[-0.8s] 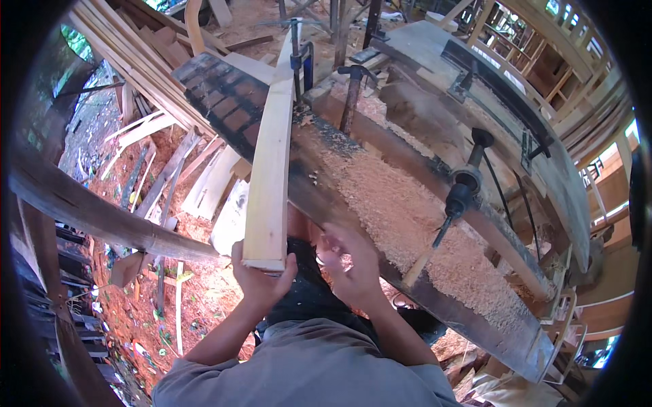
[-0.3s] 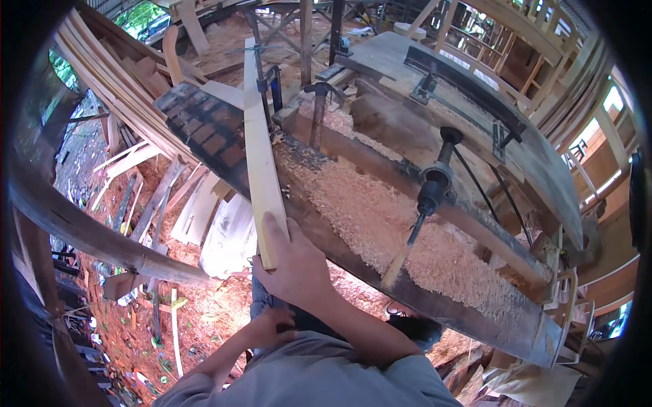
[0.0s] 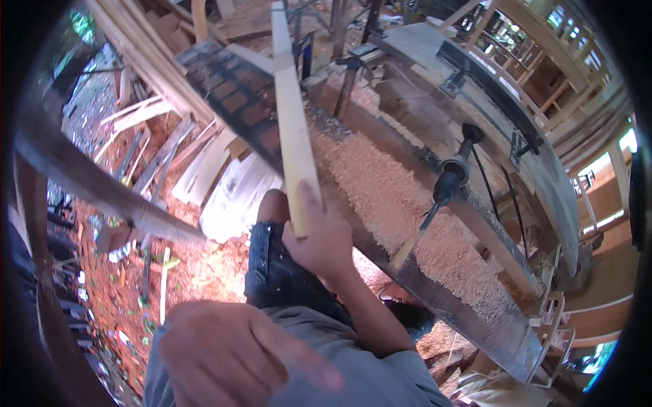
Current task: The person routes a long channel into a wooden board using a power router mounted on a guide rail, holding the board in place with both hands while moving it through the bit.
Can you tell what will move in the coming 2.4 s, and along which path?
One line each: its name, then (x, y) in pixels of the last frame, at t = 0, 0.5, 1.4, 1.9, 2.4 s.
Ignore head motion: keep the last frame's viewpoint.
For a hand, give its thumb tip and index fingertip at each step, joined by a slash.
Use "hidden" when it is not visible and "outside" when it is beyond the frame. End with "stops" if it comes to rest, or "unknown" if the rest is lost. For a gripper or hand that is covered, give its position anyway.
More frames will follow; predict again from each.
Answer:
long pale wooden board: (291, 122) (283, 122) (293, 119) (284, 111) (286, 103)
right hand: (285, 227)/(303, 182) (291, 231)/(306, 182) (289, 229)/(304, 181) (291, 225)/(316, 180) (292, 227)/(321, 183)

